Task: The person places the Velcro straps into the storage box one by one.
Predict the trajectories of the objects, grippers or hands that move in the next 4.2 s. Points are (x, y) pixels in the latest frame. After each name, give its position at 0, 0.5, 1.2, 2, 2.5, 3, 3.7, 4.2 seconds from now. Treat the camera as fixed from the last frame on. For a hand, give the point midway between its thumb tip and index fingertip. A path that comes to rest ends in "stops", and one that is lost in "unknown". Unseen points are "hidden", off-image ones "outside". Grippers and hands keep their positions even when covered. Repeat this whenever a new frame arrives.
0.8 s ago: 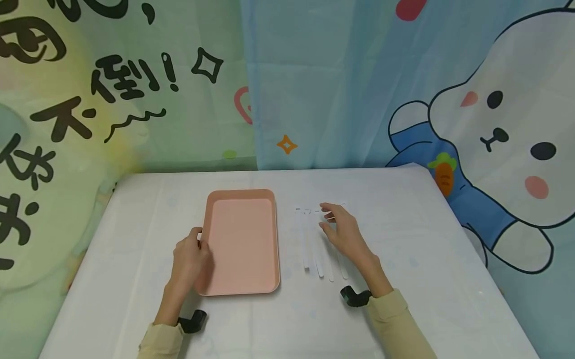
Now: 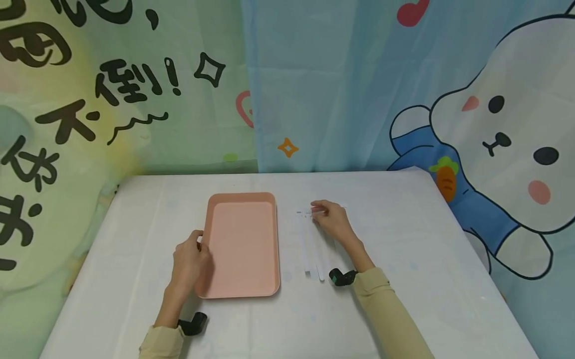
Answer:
white Velcro strap: (314, 247) (315, 247) (316, 246) (291, 250) (265, 246) (248, 244) (224, 249) (212, 254)
right hand: (324, 208) (320, 211) (321, 206) (298, 201) (280, 200) (265, 200) (243, 206) (231, 211)

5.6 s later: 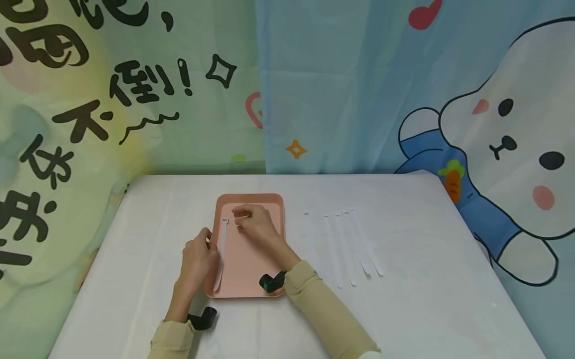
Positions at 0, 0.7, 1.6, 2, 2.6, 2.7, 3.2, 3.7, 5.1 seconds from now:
white Velcro strap: (310, 244) (310, 244) (310, 244) (310, 244) (310, 243) (310, 244) (309, 244) (301, 245) (271, 246)
right hand: (249, 214) (283, 211) (319, 211) (321, 209) (318, 212) (318, 211) (316, 207) (313, 203) (285, 205)

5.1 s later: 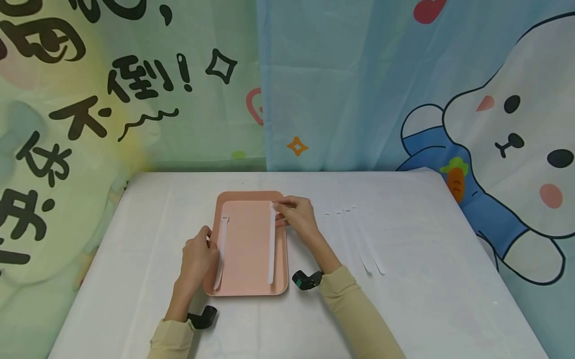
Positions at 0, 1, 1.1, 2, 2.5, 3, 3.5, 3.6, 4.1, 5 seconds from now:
white Velcro strap: (272, 245) (248, 248) (247, 249) (234, 252) stops
right hand: (286, 203) (263, 206) (261, 207) (249, 214) (247, 217) (254, 216) (272, 210) (276, 208) (302, 204) (337, 209)

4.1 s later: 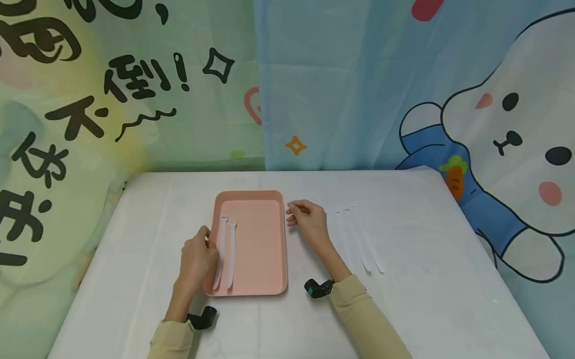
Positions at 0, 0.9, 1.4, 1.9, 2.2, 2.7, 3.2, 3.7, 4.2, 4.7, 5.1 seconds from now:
white Velcro strap: (332, 239) hidden hidden (330, 246) (329, 247) (326, 247) (320, 247) (309, 248) (297, 248) (284, 246) (272, 247)
right hand: (300, 204) (336, 208) (336, 208) (335, 211) (333, 210) (330, 208) (324, 205) (319, 203) (311, 202) (296, 201) (286, 204)

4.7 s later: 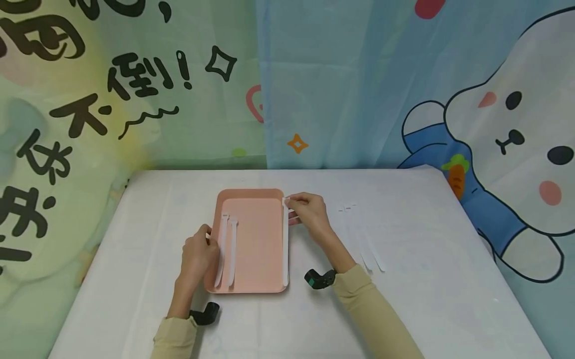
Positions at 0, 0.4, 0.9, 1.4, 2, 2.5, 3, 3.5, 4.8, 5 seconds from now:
white Velcro strap: (286, 243) (274, 245) (263, 247) (254, 246) (245, 248) (243, 251) stops
right hand: (298, 199) (287, 202) (277, 205) (268, 207) (260, 209) (258, 212) (259, 214) (262, 212) (300, 212) (310, 214)

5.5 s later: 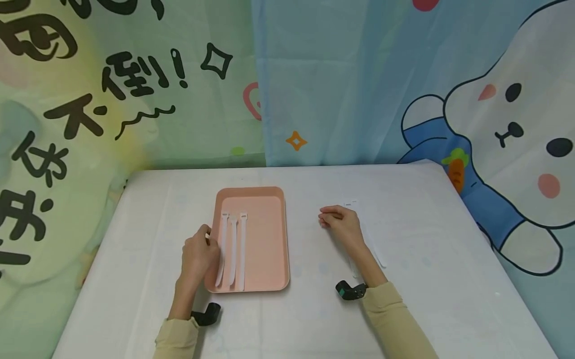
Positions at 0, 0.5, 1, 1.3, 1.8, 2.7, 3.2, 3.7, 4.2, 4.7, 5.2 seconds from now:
white Velcro strap: hidden hidden hidden (346, 241) (346, 239) (346, 235) (336, 234) (321, 236) (311, 236) (298, 237) (281, 237)
right hand: (332, 211) (354, 208) (355, 205) (354, 205) (352, 203) (351, 198) (343, 194) (335, 194) (323, 193) (309, 191) (294, 193)

